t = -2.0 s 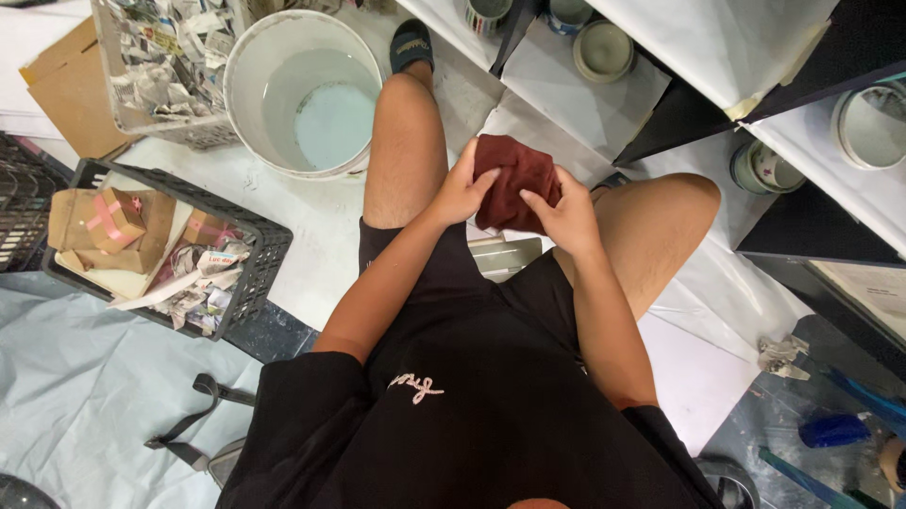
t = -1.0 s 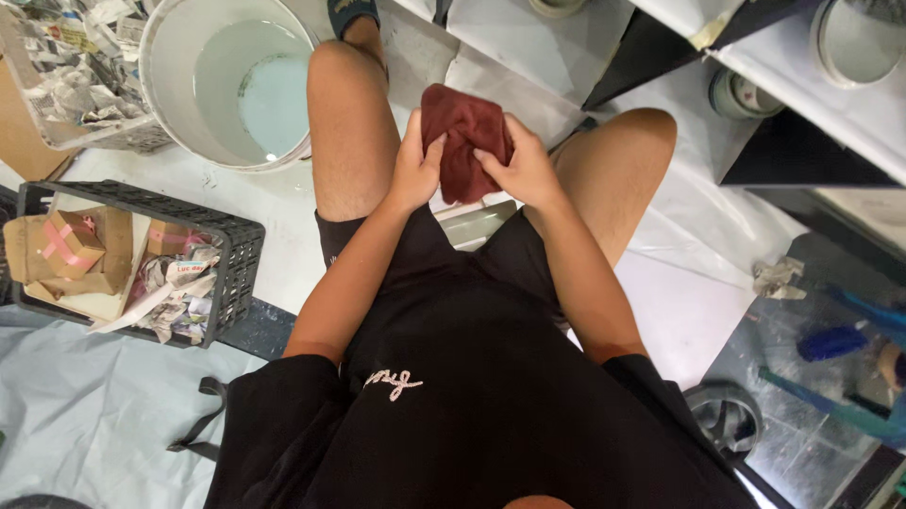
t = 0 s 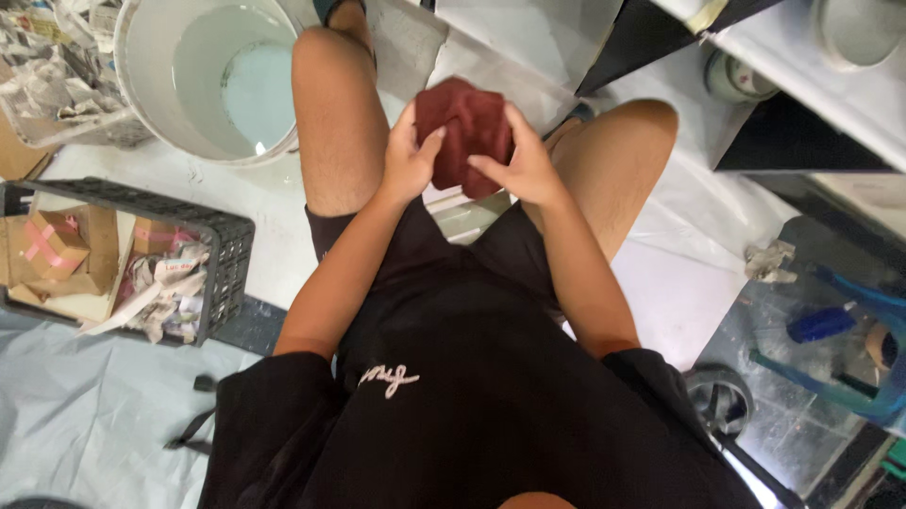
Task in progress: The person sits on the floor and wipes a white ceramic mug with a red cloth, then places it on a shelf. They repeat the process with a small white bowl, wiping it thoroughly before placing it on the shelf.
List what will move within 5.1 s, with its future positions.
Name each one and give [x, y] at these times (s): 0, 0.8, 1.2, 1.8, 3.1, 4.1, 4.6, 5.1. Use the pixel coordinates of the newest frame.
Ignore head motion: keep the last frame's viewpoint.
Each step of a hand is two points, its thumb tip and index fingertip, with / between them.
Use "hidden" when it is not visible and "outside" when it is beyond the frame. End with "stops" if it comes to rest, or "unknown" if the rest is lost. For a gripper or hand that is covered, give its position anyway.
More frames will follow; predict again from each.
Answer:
dark red cloth: [463, 134] [453, 137] [452, 126] [460, 138] [466, 142] [466, 132] [510, 103] [488, 134]
small white ceramic bowl: hidden hidden hidden hidden hidden hidden [480, 133] [463, 164]
left hand: [440, 132]/[436, 99] [402, 112]/[424, 110] [409, 115]/[420, 94] [436, 120]/[438, 101] [454, 146]/[449, 116] [457, 156]/[452, 147] [502, 211]/[502, 196] [451, 160]/[459, 168]
right hand: [473, 161]/[491, 103] [490, 125]/[492, 123] [494, 123]/[483, 111] [486, 136]/[487, 112] [472, 156]/[476, 123] [492, 130]/[492, 116] [532, 111]/[533, 93] [499, 128]/[501, 121]

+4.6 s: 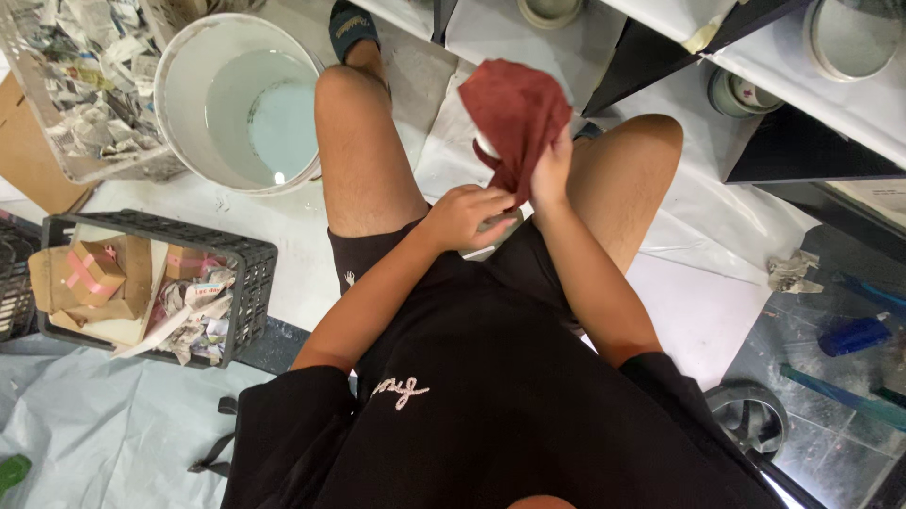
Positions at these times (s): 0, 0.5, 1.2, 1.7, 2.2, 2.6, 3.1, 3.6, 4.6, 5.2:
dark red cloth: [515, 116] [494, 146] [594, 166] [586, 256] [619, 154] [620, 140] [596, 170] [527, 62] [521, 113] [443, 198]
small white ceramic bowl: [487, 146] [471, 175] [489, 141] [617, 187] [638, 108] [648, 108] [667, 74] stops
cream ceramic bowl with brown base: [549, 9] [549, 9] [549, 9] [549, 9] [549, 9] [549, 9] [549, 9] [549, 9] [525, 28] [381, 114]
left hand: [508, 219]/[509, 204] [460, 172]/[468, 179] [463, 160]/[480, 172] [591, 209]/[583, 222] [553, 199]/[563, 205] [541, 204]/[552, 212] [502, 138]/[512, 138] [494, 140]/[504, 135] [472, 114]/[473, 95] [335, 127]/[402, 81]
right hand: [537, 124]/[538, 107] [505, 140]/[507, 133] [647, 168]/[650, 155] [641, 219]/[629, 196] [658, 127]/[643, 123] [650, 110]/[663, 105] [648, 145]/[653, 79] [554, 1]/[535, 13] [547, 58]/[535, 77] [436, 142]/[426, 153]

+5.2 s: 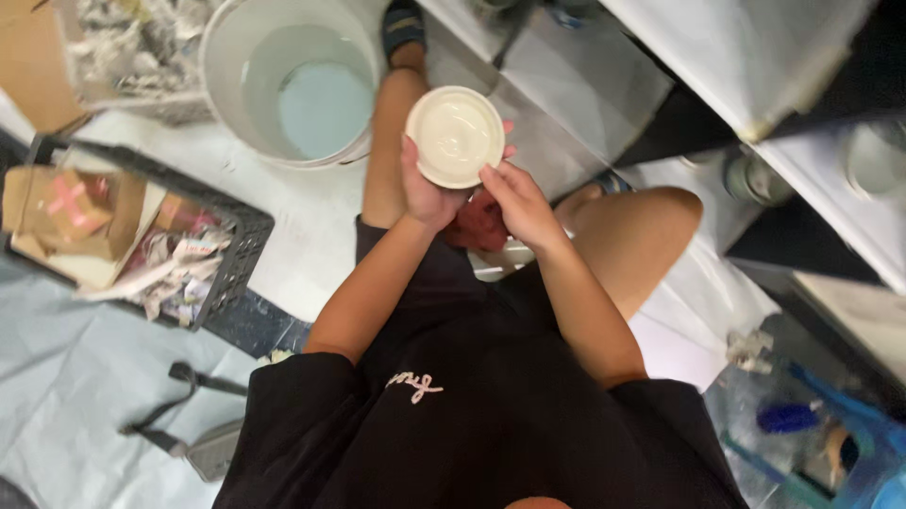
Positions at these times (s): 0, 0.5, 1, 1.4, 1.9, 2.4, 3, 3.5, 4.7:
dark red cloth: [481, 222] [444, 249] [476, 215] [511, 125] [481, 153] [487, 137] [472, 176] [472, 177] [515, 150]
cream ceramic bowl with brown base: [454, 137] [277, 116] [315, 126] [484, 166] hidden hidden hidden hidden hidden
left hand: [400, 137]/[469, 105] [322, 124]/[246, 89] [256, 133]/[331, 97] [460, 145]/[506, 132] [425, 165]/[476, 132] [440, 154]/[505, 131] [454, 169]/[496, 131] [464, 181]/[487, 140] [470, 141]/[462, 100]
right hand: [488, 168]/[473, 176] [456, 258]/[449, 210] [522, 187]/[499, 171] [516, 196]/[533, 120] [459, 215]/[468, 148] [472, 201]/[474, 175] [497, 214]/[482, 164] [520, 204]/[507, 188] [545, 168]/[552, 147]

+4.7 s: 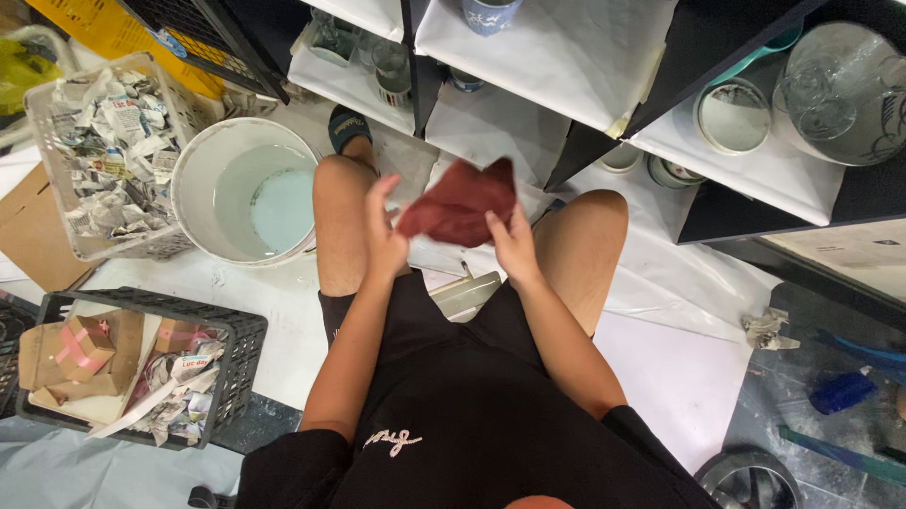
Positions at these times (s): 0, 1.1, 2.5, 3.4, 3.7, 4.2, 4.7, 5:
dark red cloth: [460, 205] [466, 219] [468, 215] [462, 226] [467, 200] [459, 213] stops
left hand: [412, 207]/[396, 175] [441, 215]/[445, 215] [445, 215]/[427, 222] [424, 200]/[425, 218] [432, 203]/[416, 195] [444, 215]/[443, 206] stops
right hand: [489, 214]/[493, 196] [479, 215]/[479, 202] [486, 209]/[479, 197] [479, 222]/[471, 202] [482, 206]/[489, 188] [463, 212]/[479, 202] [467, 214]/[472, 203] [463, 214]/[471, 206]

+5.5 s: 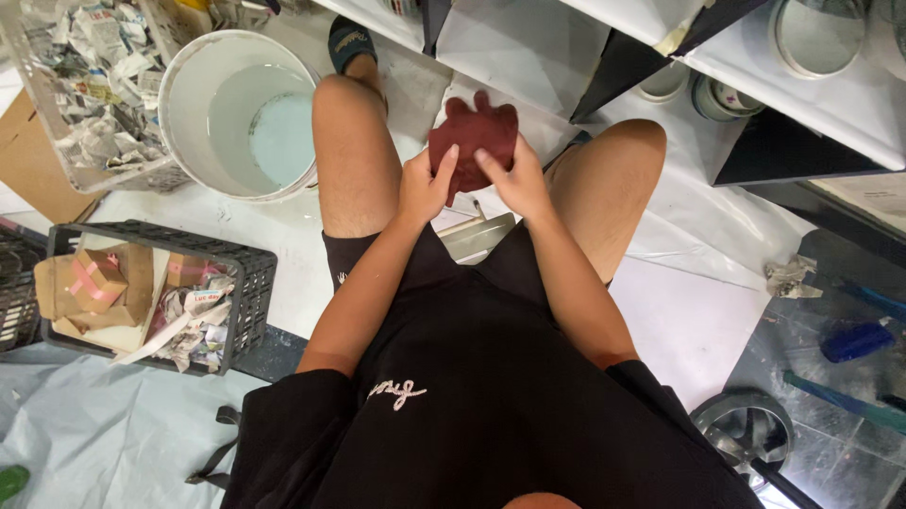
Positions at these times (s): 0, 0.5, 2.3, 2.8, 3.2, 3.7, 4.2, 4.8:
dark red cloth: [473, 143] [490, 159] [484, 163] [483, 170] [484, 178] [460, 145] [483, 145] [460, 129]
left hand: [454, 150]/[455, 156] [468, 162]/[462, 165] [463, 157]/[467, 162] [465, 159]/[468, 168] [467, 159]/[469, 165] [454, 147]/[451, 150] [466, 152]/[437, 123] [444, 137]/[437, 116]
right hand: [482, 155]/[491, 131] [493, 157]/[507, 145] unknown

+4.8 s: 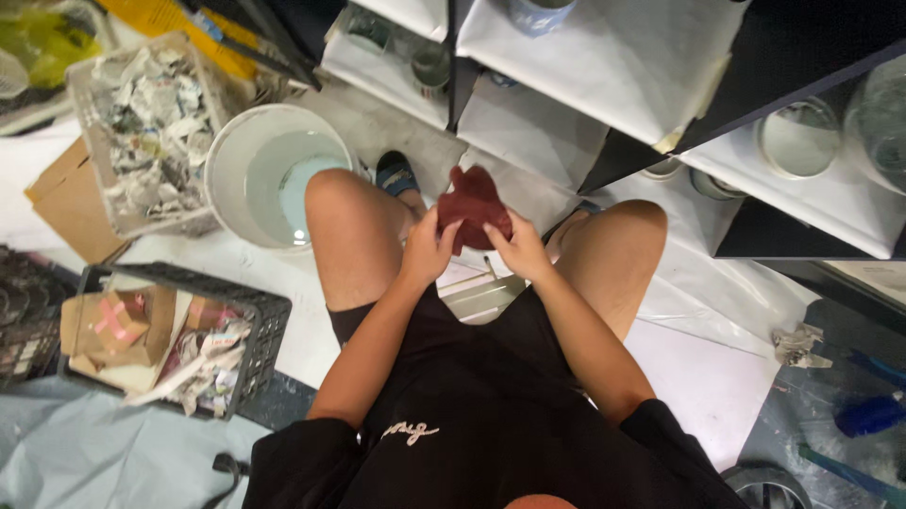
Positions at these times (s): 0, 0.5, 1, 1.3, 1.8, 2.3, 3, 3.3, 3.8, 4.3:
dark red cloth: [473, 212] [482, 231] [474, 236] [473, 231] [464, 221] [431, 197] [479, 211] [477, 214] [474, 224] [475, 228]
left hand: [458, 221]/[452, 202] [467, 229]/[457, 214] [461, 233]/[449, 215] [461, 236]/[455, 218] [457, 233]/[453, 212] [422, 203]/[437, 200] [477, 239]/[461, 225] [471, 236]/[421, 186] [454, 224]/[452, 210] [462, 234]/[456, 227]
right hand: [485, 227]/[486, 209] [486, 231]/[501, 224] [486, 232]/[491, 224] [488, 235]/[487, 214] [470, 233]/[493, 189] [484, 226]/[478, 208] [503, 219]/[506, 205] [504, 224]/[502, 205] [490, 236]/[492, 210] [492, 230]/[493, 209]

